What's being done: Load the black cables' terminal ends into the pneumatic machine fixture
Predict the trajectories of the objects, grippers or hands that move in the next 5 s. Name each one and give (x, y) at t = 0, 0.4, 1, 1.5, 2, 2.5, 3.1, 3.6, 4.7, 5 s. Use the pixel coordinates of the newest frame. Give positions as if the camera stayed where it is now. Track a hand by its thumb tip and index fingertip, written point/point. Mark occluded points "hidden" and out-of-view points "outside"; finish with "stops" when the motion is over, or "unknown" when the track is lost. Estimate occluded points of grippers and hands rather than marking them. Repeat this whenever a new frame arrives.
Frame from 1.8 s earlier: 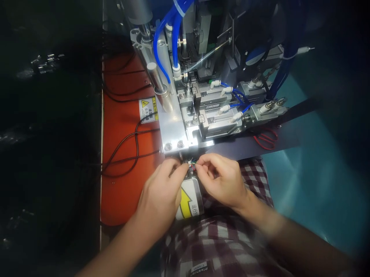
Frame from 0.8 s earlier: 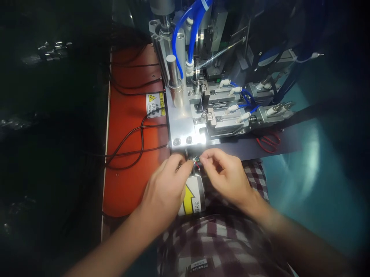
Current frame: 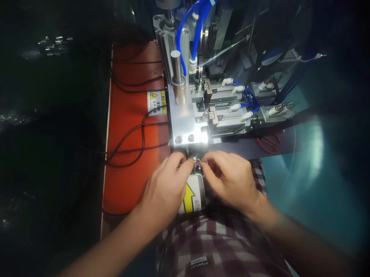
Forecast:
right hand: (205, 163)/(204, 166) (204, 160)/(202, 166) (203, 161)/(202, 165) (203, 161)/(201, 163) (202, 162)/(201, 161) (202, 161)/(202, 164) (198, 157)/(202, 165) stops

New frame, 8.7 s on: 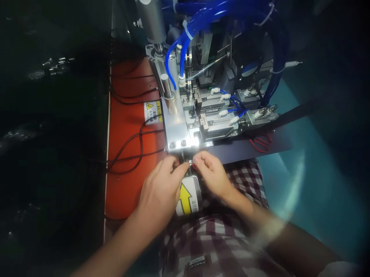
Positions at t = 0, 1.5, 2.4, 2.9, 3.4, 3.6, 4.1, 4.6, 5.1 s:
black cable with coloured wire ends: (191, 163) (191, 162) (191, 163) (190, 163) (190, 163) (190, 163) (179, 169) (175, 169) (174, 167)
left hand: (176, 174)/(188, 165) (177, 171)/(186, 165) (179, 172)/(186, 166) (177, 172)/(187, 166) (176, 172)/(188, 166) (175, 173)/(186, 166) (165, 182)/(172, 177) (149, 185)/(159, 168) (145, 187)/(159, 168)
right hand: (195, 157)/(198, 168) (196, 162)/(199, 167) (198, 155)/(202, 167) (193, 162)/(197, 169) (195, 158)/(199, 168) (193, 160)/(197, 165) (193, 160)/(197, 167) (193, 161)/(199, 169) (209, 163)/(211, 175)

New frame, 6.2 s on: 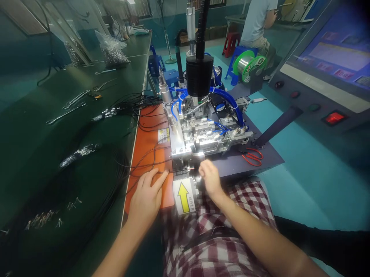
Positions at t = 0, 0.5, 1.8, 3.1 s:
left hand: (157, 184)/(166, 172) (157, 185)/(166, 173) (164, 177)/(167, 172) (166, 173)/(169, 174)
right hand: (202, 162)/(206, 173) (209, 201)/(217, 212) (214, 180)/(218, 180) (200, 165)/(202, 175)

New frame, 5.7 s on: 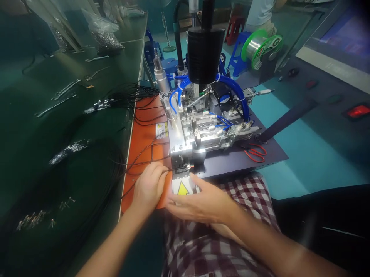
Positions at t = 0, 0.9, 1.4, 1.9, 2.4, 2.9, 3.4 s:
right hand: (192, 195)/(187, 220) (187, 170)/(163, 195) unknown

